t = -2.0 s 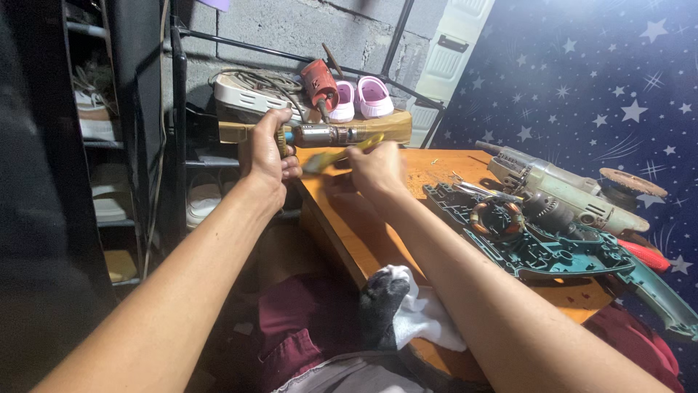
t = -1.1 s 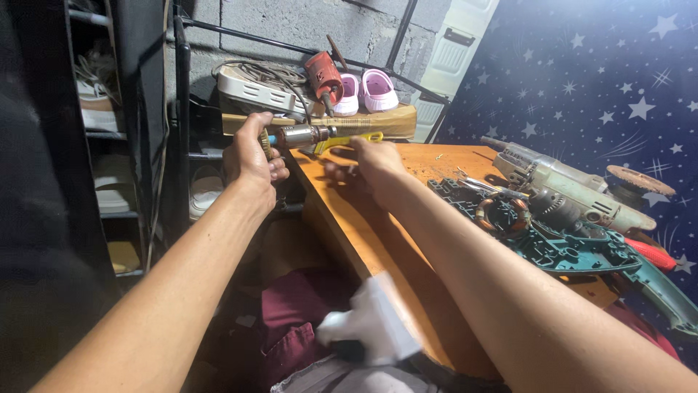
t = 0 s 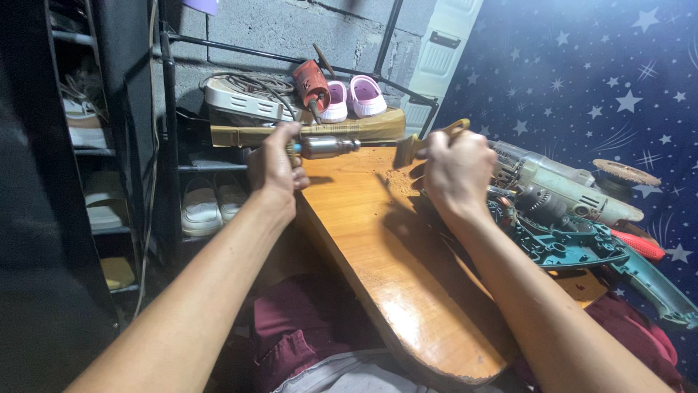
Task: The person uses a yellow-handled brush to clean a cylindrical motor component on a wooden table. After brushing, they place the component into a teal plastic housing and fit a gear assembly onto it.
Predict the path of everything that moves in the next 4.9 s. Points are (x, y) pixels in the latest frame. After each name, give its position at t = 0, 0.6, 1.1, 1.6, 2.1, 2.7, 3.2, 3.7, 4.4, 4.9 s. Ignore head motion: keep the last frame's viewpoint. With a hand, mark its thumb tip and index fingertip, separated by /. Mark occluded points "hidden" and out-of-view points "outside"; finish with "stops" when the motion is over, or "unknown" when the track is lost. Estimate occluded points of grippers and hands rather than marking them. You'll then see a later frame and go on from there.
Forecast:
cylindrical motor rotor with gear assembly: (316, 146) (364, 174) (359, 169) (353, 168) (360, 172) (349, 164) (361, 173) (359, 171) (344, 168) (341, 154)
yellow-handled brush: (425, 143) (417, 153) (416, 164) (390, 156) (403, 145) (393, 168) (408, 143) (394, 147) (387, 165) (399, 165)
left hand: (296, 125)/(296, 146) (363, 148)/(353, 162) (356, 140)/(342, 150) (336, 130)/(338, 159) (340, 131)/(341, 165) (340, 130)/(335, 170) (338, 130)/(337, 167) (340, 133)/(348, 153) (341, 135)/(349, 155) (323, 115)/(336, 135)
right hand: (444, 138)/(427, 155) (428, 143)/(426, 152) (419, 150)/(424, 153) (407, 147)/(396, 153) (425, 141)/(413, 145) (416, 152)/(404, 165) (436, 139)/(418, 141) (412, 139)/(397, 152) (402, 154)/(387, 168) (423, 133)/(412, 154)

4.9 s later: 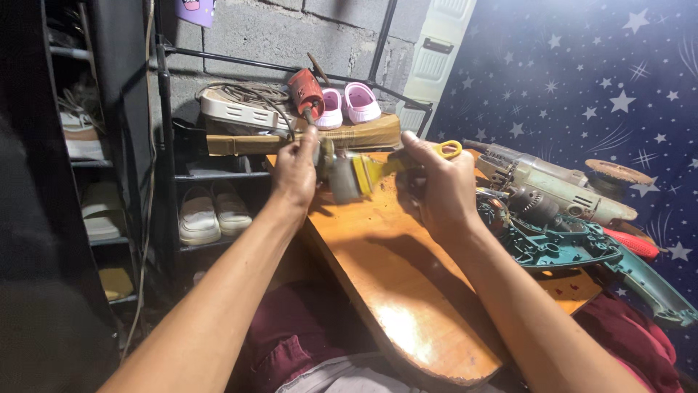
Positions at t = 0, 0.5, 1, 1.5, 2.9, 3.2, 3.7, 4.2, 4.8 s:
cylindrical motor rotor with gear assembly: (333, 159) (337, 128) (341, 137) (359, 174) (342, 174) (341, 174) (348, 176) (352, 180) (352, 173)
yellow-handled brush: (387, 168) (372, 195) (388, 175) (394, 135) (381, 174) (381, 174) (385, 158) (384, 156) (416, 151)
left hand: (313, 121)/(327, 141) (292, 91)/(319, 112) (298, 98)/(321, 121) (337, 133)/(348, 155) (344, 131)/(344, 164) (344, 129)/(348, 155) (332, 145)/(341, 164) (330, 144)/(341, 163) (356, 169)/(347, 157)
right hand: (409, 137)/(400, 158) (384, 148)/(378, 184) (387, 150)/(383, 163) (423, 124)/(392, 132) (404, 145)/(381, 168) (400, 149)/(377, 173) (425, 132)/(394, 156) (413, 137)/(382, 154) (443, 123)/(425, 139)

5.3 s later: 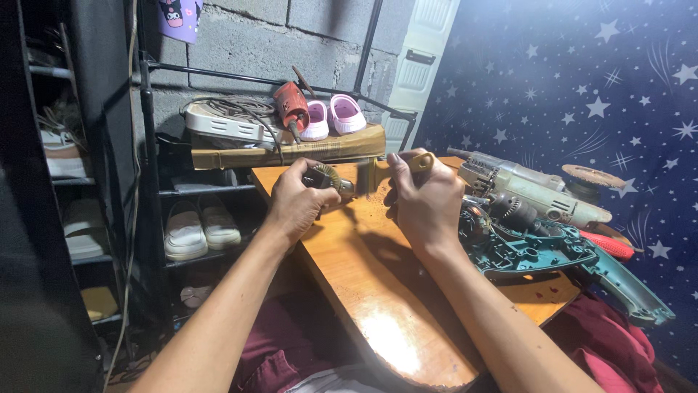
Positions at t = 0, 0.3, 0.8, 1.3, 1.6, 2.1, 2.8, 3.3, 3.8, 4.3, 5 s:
cylindrical motor rotor with gear assembly: (329, 181) (327, 178) (326, 182) (325, 179) (341, 193) (324, 183) (341, 191) (334, 185) (343, 193) (340, 194) (335, 188)
yellow-handled brush: (387, 170) (376, 179) (368, 176) (374, 177) (380, 165) (379, 179) (404, 160) (382, 181) (409, 165) (398, 169) (389, 181)
left hand: (337, 195)/(330, 171) (331, 200)/(336, 164) (324, 205)/(333, 165) (339, 184)/(330, 171) (332, 193)/(330, 168) (327, 201)/(332, 168) (332, 195)/(330, 168) (334, 195)/(331, 165) (336, 206)/(335, 169) (338, 202)/(336, 165) (339, 187)/(334, 173)
right hand: (393, 155)/(390, 164) (397, 145)/(382, 165) (384, 151)/(368, 170) (389, 154)/(380, 176) (398, 143)/(380, 157) (400, 151)/(389, 168) (419, 142)/(408, 152) (392, 152)/(385, 172) (428, 140)/(418, 158) (414, 145)/(408, 161) (405, 153)/(395, 175)

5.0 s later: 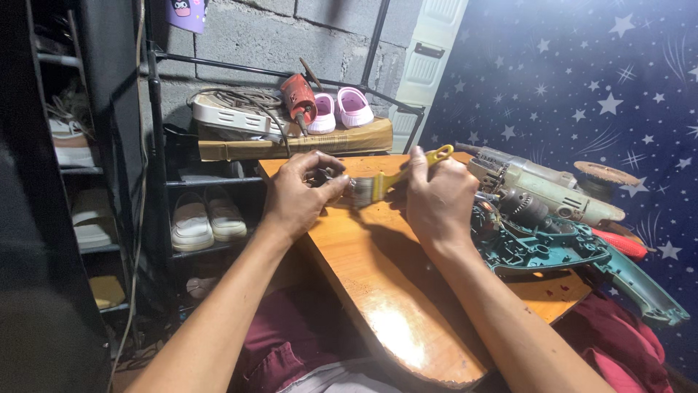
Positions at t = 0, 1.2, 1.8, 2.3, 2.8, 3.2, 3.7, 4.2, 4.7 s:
yellow-handled brush: (396, 177) (397, 173) (400, 163) (392, 173) (394, 177) (394, 179) (395, 171) (402, 164) (391, 178)
left hand: (344, 182)/(340, 168) (341, 199)/(337, 169) (340, 201)/(331, 170) (345, 187)/(338, 169) (345, 190)/(332, 172) (337, 201)/(334, 166) (341, 194)/(335, 166) stops
right hand: (412, 149)/(402, 171) (408, 153)/(409, 169) (414, 143)/(404, 162) (405, 151)/(402, 167) (400, 157)/(400, 174) (403, 155)/(400, 175) (409, 147)/(402, 160) (420, 139)/(413, 160) (406, 151)/(395, 177)

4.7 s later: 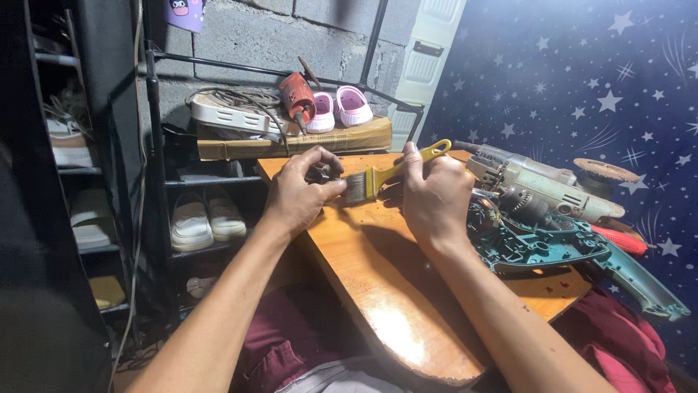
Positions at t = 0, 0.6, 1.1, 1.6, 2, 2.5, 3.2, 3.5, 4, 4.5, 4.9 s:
yellow-handled brush: (392, 172) (398, 173) (407, 156) (404, 160) (375, 195) (391, 221) (421, 163) (414, 151) (403, 168) (358, 162) (367, 168)
left hand: (345, 186)/(339, 171) (342, 181)/(335, 160) (335, 196)/(332, 166) (333, 197)/(326, 165) (324, 195)/(318, 165) (316, 198)/(302, 171) stops
right hand: (407, 145)/(396, 172) (412, 146)/(402, 173) (418, 138)/(406, 162) (433, 134)/(410, 151) (389, 147)/(366, 147) (369, 174)/(350, 174) (455, 115)/(423, 145) (429, 133)/(419, 153) (408, 144)/(410, 164) (357, 175)/(339, 150) (376, 191)/(357, 179)

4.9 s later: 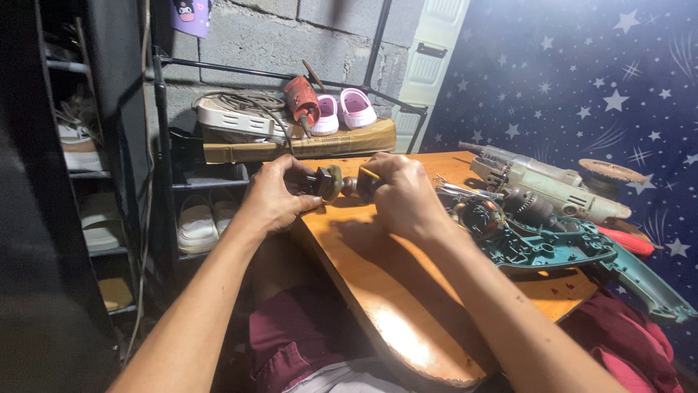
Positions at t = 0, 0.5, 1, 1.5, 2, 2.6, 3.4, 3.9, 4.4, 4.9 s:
yellow-handled brush: (370, 172) (426, 129) (413, 170) (412, 159) (404, 170) (397, 159) (397, 168) (402, 166) (394, 169) (402, 166)
left hand: (319, 203)/(306, 177) (318, 204)/(307, 179) (317, 205)/(307, 181) (320, 204)/(313, 178) (345, 203)/(329, 169) (340, 209)/(335, 169) stops
right hand: (379, 195)/(360, 183) (412, 123)/(405, 128) (422, 135)/(419, 144) (419, 152)/(411, 154) (409, 165)/(411, 171) (405, 151)/(394, 165) (406, 156)/(404, 167) (410, 152)/(401, 165) (401, 162)/(397, 161) (414, 156)/(407, 163)

